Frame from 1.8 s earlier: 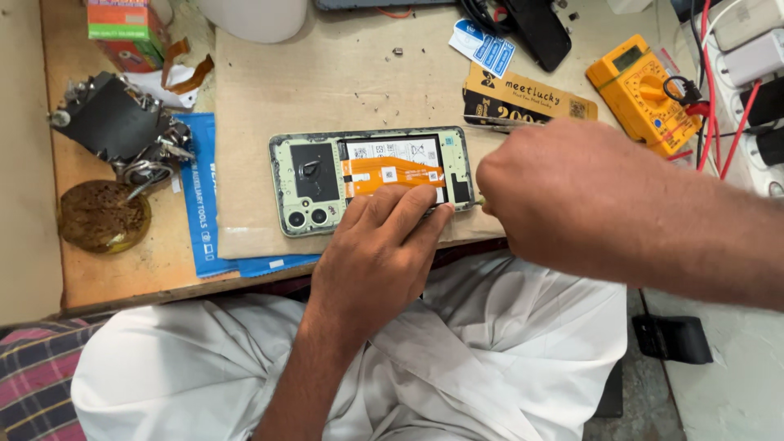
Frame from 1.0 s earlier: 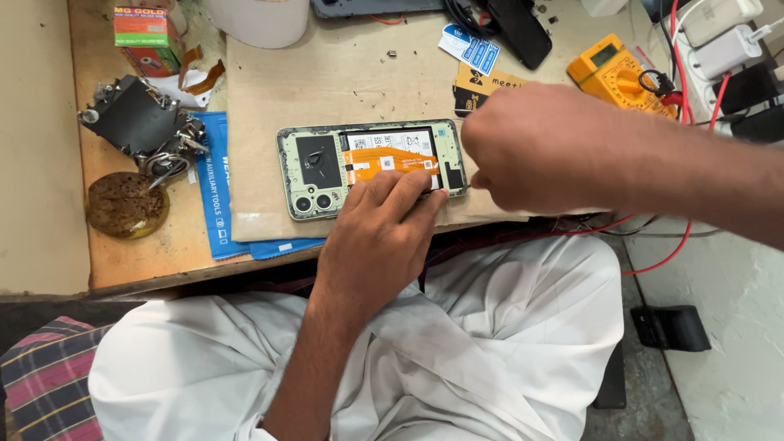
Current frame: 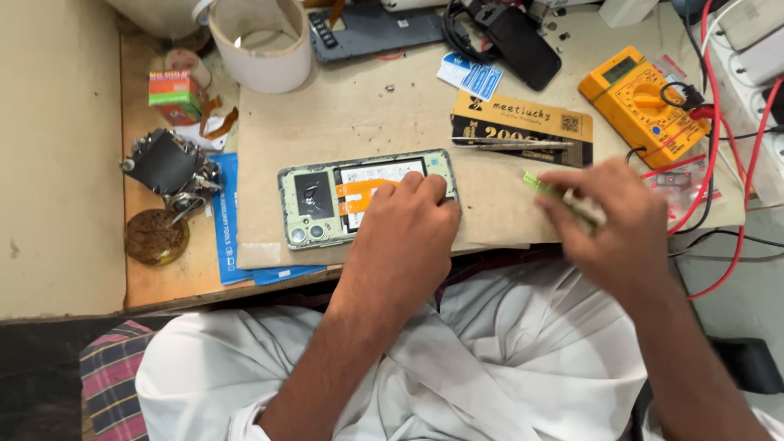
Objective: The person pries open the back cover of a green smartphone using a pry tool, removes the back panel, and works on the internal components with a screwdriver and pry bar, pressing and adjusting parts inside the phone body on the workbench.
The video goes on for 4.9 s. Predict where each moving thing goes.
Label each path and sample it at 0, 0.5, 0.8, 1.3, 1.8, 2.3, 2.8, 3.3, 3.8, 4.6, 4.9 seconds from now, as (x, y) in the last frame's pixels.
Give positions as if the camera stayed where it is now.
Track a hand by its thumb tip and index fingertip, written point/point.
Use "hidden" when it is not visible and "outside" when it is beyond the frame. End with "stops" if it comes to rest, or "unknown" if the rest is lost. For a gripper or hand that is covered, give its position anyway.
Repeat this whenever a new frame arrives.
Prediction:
green screwdriver: (557, 198) (569, 153) (578, 119) stops
metal tweezers: (514, 143) (511, 125) (513, 203) (492, 217) (481, 222) (491, 218) (485, 216) (478, 221) (483, 234) stops
left hand: (434, 238)/(440, 229) (427, 236)/(403, 148) (427, 253)/(403, 153) (430, 262)/(407, 157) (433, 265)/(407, 159) (432, 267)/(404, 161) (433, 267)/(405, 160) (433, 270)/(405, 161) (432, 267)/(404, 160) (432, 260)/(404, 159) (431, 259)/(404, 158)
right hand: (541, 201)/(549, 182) (501, 143)/(502, 123) (527, 222)/(514, 201) (518, 228)/(499, 210) (502, 228)/(489, 224) (511, 233)/(494, 217) (502, 227)/(484, 215) (501, 230)/(486, 218) (504, 249)/(494, 232) stops

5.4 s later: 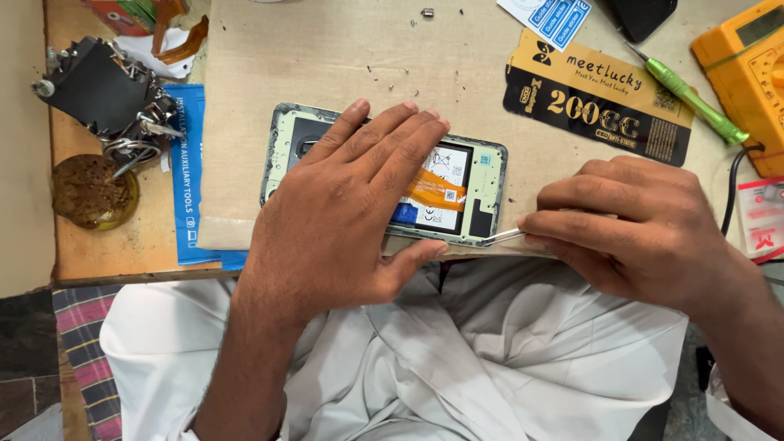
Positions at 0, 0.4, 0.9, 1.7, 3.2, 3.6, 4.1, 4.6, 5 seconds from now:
metal tweezers: (518, 233) (508, 234) (507, 236) (510, 230) (504, 227) (501, 230) (501, 232) (530, 222) (503, 232)
right hand: (531, 247)/(532, 223) (537, 243)/(510, 227) (526, 250)/(511, 226) (518, 250)/(518, 218) (512, 242)/(519, 216) (512, 242)/(511, 222) (504, 230)/(524, 221) (519, 245)/(529, 219) (518, 248)/(517, 219)

